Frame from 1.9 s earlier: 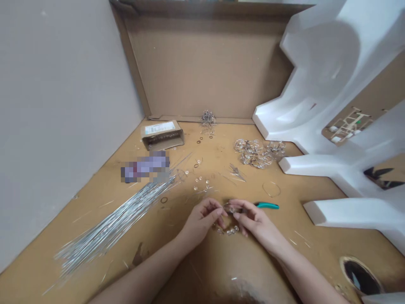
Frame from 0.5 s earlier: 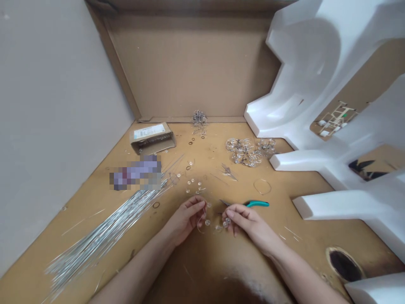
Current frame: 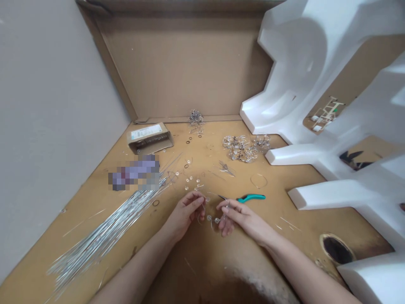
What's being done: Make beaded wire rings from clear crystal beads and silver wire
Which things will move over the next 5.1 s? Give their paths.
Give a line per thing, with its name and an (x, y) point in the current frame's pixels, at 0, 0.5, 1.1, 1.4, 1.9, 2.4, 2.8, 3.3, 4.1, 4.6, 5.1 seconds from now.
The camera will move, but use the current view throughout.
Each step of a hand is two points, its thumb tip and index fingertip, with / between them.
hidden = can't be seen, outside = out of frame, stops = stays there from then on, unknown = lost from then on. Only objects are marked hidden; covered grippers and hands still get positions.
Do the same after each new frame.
wire ring with clear beads: (214, 213) (214, 212) (218, 217) (222, 216) (222, 219) (222, 218) (222, 216) (224, 212) (213, 217) (217, 233) (217, 233)
left hand: (204, 199)/(204, 201) (203, 199)/(204, 208) (203, 200)/(205, 206) (210, 217)/(215, 203) (214, 228)/(220, 208) (212, 226)/(215, 215) (211, 225)/(216, 211) (214, 215)/(217, 211) (207, 203)/(207, 213) (210, 212)/(210, 219) (211, 190)/(213, 184)
right hand: (223, 207)/(219, 209) (224, 206)/(219, 210) (224, 207)/(225, 223) (229, 199)/(228, 216) (225, 203)/(225, 218) (227, 201)/(226, 216) (228, 200)/(227, 215) (231, 196)/(226, 209) (224, 204)/(219, 215) (219, 175)/(222, 173) (229, 183)/(224, 181)

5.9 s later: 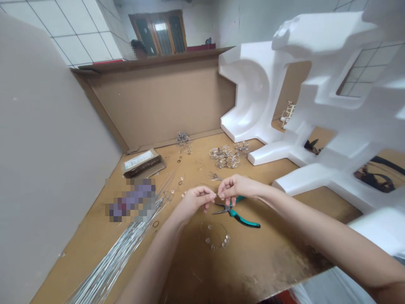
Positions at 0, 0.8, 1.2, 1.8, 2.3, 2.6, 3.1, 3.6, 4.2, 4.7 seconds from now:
teal-handled needle-nose pliers: (234, 212) (234, 212) (232, 210) (250, 194) (244, 182) (244, 182) (245, 183) (252, 186) (261, 185) (247, 182)
short silver wire connector: (217, 198) (220, 184) (215, 181) (211, 188) (214, 188) (214, 189) (214, 190) (218, 187) (217, 185) (211, 188)
left hand: (216, 195)/(214, 197) (220, 183)/(217, 186) (220, 186)/(217, 187) (208, 181)/(209, 187) (212, 183)/(211, 187) (212, 182)/(210, 187) (213, 185)/(211, 189) (217, 182)/(214, 188) (217, 188)/(213, 196) (212, 180)/(208, 188)
right hand: (219, 197)/(220, 196) (222, 186)/(224, 185) (245, 226)/(231, 204) (261, 201)/(251, 190) (256, 175)/(242, 171) (256, 175)/(243, 171) (259, 173)/(243, 172) (272, 193)/(265, 191) (287, 193)/(279, 193) (265, 173)/(247, 168)

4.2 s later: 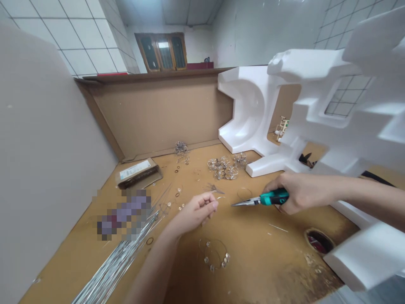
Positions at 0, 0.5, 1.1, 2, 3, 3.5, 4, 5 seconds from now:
teal-handled needle-nose pliers: (263, 199) (249, 196) (244, 197) (245, 199) (254, 203) (249, 209) (240, 212) (240, 212)
short silver wire connector: (219, 198) (213, 202) (214, 205) (215, 207) (221, 206) (218, 190) (229, 210) (218, 230)
left hand: (220, 203)/(214, 210) (214, 193)/(209, 202) (217, 195)/(211, 203) (219, 198)/(213, 205) (222, 199)/(218, 208) (219, 197)/(215, 202) (224, 211)/(224, 217) (210, 242)/(208, 244)
right hand: (289, 208)/(281, 208) (267, 187)/(249, 182) (260, 188)/(241, 185) (260, 190)/(242, 188) (273, 215)/(265, 214) (255, 219)/(250, 207) (237, 209)/(233, 211) (222, 229)/(220, 235)

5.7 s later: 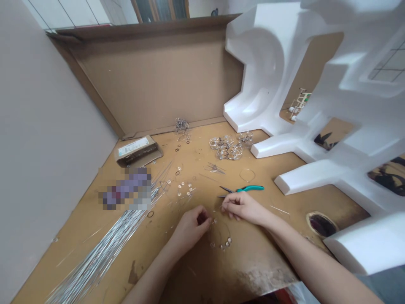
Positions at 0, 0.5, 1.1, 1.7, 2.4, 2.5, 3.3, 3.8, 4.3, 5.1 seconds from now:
wire ring with clear beads: (220, 234) (223, 242) (223, 245) (223, 243) (224, 239) (224, 239) (218, 233) (209, 214) (212, 208) (212, 216)
short silver wire connector: (220, 209) (220, 215) (221, 221) (220, 223) (219, 220) (219, 220) (215, 215) hidden hidden (209, 205)
left hand: (210, 219)/(208, 223) (211, 220)/(211, 223) (211, 222)/(213, 223) (215, 234)/(216, 232) (211, 234)/(215, 233) (211, 233)/(215, 233) (214, 219)/(216, 217) (194, 203)/(199, 205) (196, 199)/(199, 205) (205, 207)/(209, 213)
right hand: (224, 206)/(224, 213) (228, 216)/(229, 222) (229, 221)/(230, 227) (227, 222)/(227, 228) (225, 219)/(226, 225) (225, 220)/(226, 226) (218, 216)/(217, 218) (218, 218)/(217, 219) (217, 201)/(219, 207) (217, 207)/(213, 213)

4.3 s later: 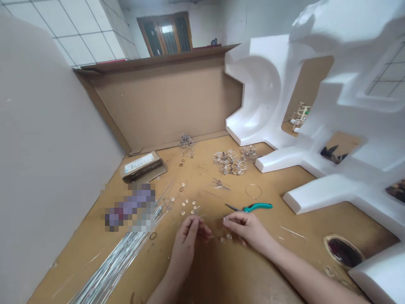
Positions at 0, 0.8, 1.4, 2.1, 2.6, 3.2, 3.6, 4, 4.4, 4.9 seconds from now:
wire ring with clear beads: (218, 230) (219, 240) (217, 242) (219, 245) (219, 245) (219, 247) (215, 253) (211, 249) (211, 248) (216, 253)
left hand: (201, 219)/(204, 226) (211, 229)/(216, 236) (207, 226)/(212, 231) (205, 226)/(205, 229) (204, 228)/(206, 227) (204, 228)/(205, 227) (210, 233)/(209, 242) (202, 224)/(204, 233) (204, 225)/(206, 237) (206, 227)/(210, 234)
right hand: (223, 222)/(225, 228) (223, 229)/(220, 235) (222, 233)/(223, 244) (222, 230)/(222, 241) (222, 228)/(220, 238) (220, 233)/(219, 243) (217, 241)/(219, 253) (215, 243)/(219, 258) (215, 244)/(215, 256) (259, 238)/(248, 209)

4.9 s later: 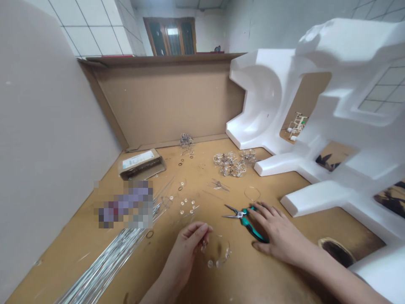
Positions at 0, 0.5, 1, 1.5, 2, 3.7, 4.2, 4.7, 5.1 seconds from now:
wire ring with clear beads: (217, 251) (216, 254) (216, 258) (217, 259) (216, 261) (220, 262) (220, 267) (216, 269) (218, 243)
teal-handled needle-nose pliers: (247, 215) (248, 218) (255, 242) (254, 243) (254, 244) hidden (260, 249) (264, 244) (267, 241)
left hand: (208, 225)/(211, 232) (206, 226)/(211, 234) (208, 229)/(213, 237) (210, 229)/(214, 236) (211, 228)/(215, 237) (207, 234)/(210, 247) (215, 236)/(218, 245) (218, 241)/(220, 246) (207, 227)/(213, 223)
right hand: (258, 239)/(247, 210) (263, 231)/(248, 216) (275, 263)/(261, 250) (278, 267)/(261, 252) (277, 262)/(267, 254) unknown

